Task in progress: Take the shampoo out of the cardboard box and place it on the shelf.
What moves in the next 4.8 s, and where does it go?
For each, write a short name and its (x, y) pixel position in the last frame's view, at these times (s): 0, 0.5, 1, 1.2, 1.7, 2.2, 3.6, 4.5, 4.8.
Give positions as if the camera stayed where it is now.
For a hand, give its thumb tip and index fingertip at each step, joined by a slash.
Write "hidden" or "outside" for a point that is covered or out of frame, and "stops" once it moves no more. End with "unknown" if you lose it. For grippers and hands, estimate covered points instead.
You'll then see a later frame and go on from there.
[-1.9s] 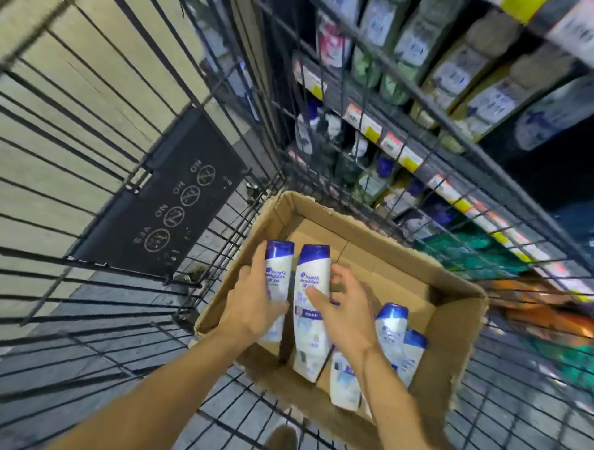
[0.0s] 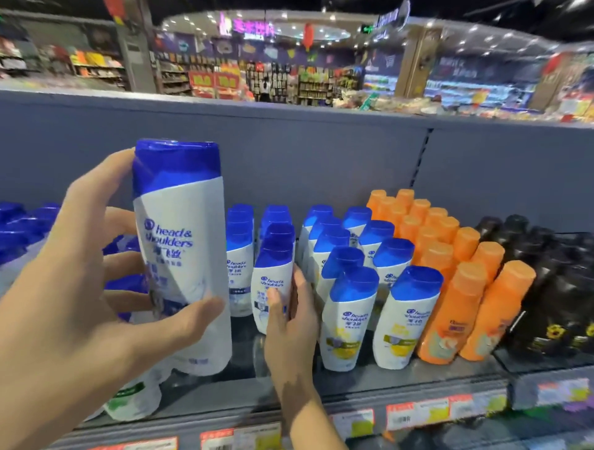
white shampoo bottle with blue cap: hidden hidden (230, 259) (242, 271) (238, 284) (242, 284) hidden hidden hidden
right hand: (274, 290)/(291, 264) (283, 293)/(297, 267) (260, 366)/(293, 348) (245, 376)/(288, 335) (248, 374)/(290, 332) (254, 372)/(290, 341) outside outside outside

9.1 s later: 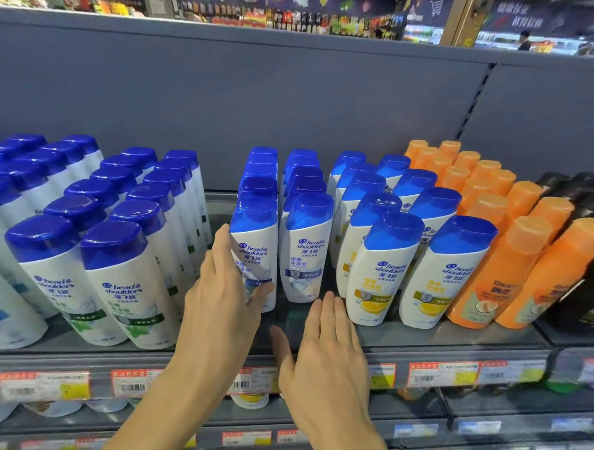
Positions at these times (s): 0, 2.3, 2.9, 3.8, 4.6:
white shampoo bottle with blue cap: (255, 255) hidden hidden hidden (258, 202)
left hand: (276, 285)/(238, 222) outside outside outside outside
right hand: (280, 321)/(320, 312) outside outside outside outside

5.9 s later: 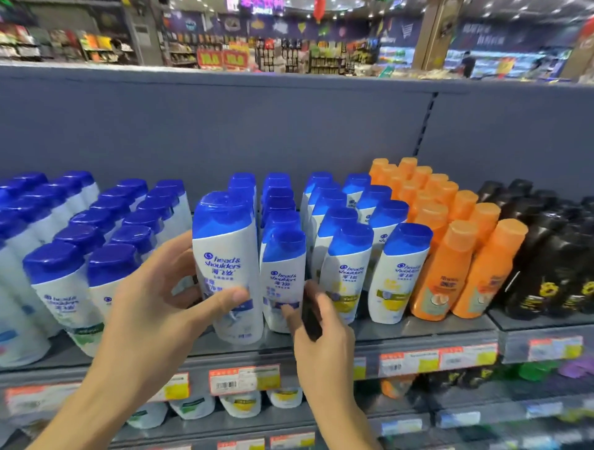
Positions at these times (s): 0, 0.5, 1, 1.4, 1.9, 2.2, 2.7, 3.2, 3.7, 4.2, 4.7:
white shampoo bottle with blue cap: (239, 190) (239, 190) (239, 190) (239, 190) (239, 190) (239, 190) (239, 190) (239, 190) (239, 190) (238, 217) (237, 204)
white shampoo bottle with blue cap: (228, 267) (234, 293) (230, 289) (235, 285) (237, 281) (236, 283) (240, 281) (241, 280) (244, 279) (237, 281) (237, 281)
left hand: (247, 303)/(231, 238) (251, 321)/(231, 262) (248, 306)/(220, 265) (247, 307)/(227, 293) (253, 303)/(211, 259) (237, 305)/(208, 252) (243, 289)/(247, 238) (254, 293)/(254, 237) (265, 292)/(241, 226) (246, 212)/(258, 211) (235, 195)/(242, 192)
right hand: (286, 311)/(304, 282) (297, 353)/(303, 327) (299, 352)/(306, 328) (297, 357)/(305, 326) (297, 351)/(305, 325) (298, 352)/(307, 307) (295, 270)/(282, 226) (284, 281)/(278, 228) (286, 286)/(290, 223) (267, 208)/(262, 202) (274, 198)/(264, 190)

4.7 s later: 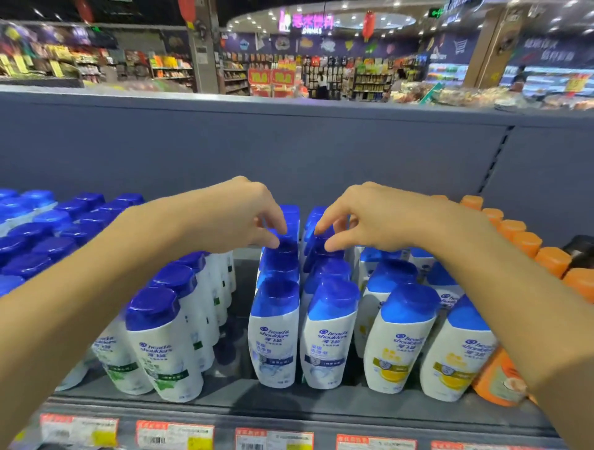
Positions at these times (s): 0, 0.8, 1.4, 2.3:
left hand: (281, 240)/(288, 235) (280, 246)/(288, 243) (283, 233)/(298, 229) (281, 218)/(288, 217)
right hand: (323, 245)/(312, 233) (330, 236)/(316, 229) (336, 239)/(306, 222) (333, 222)/(306, 204)

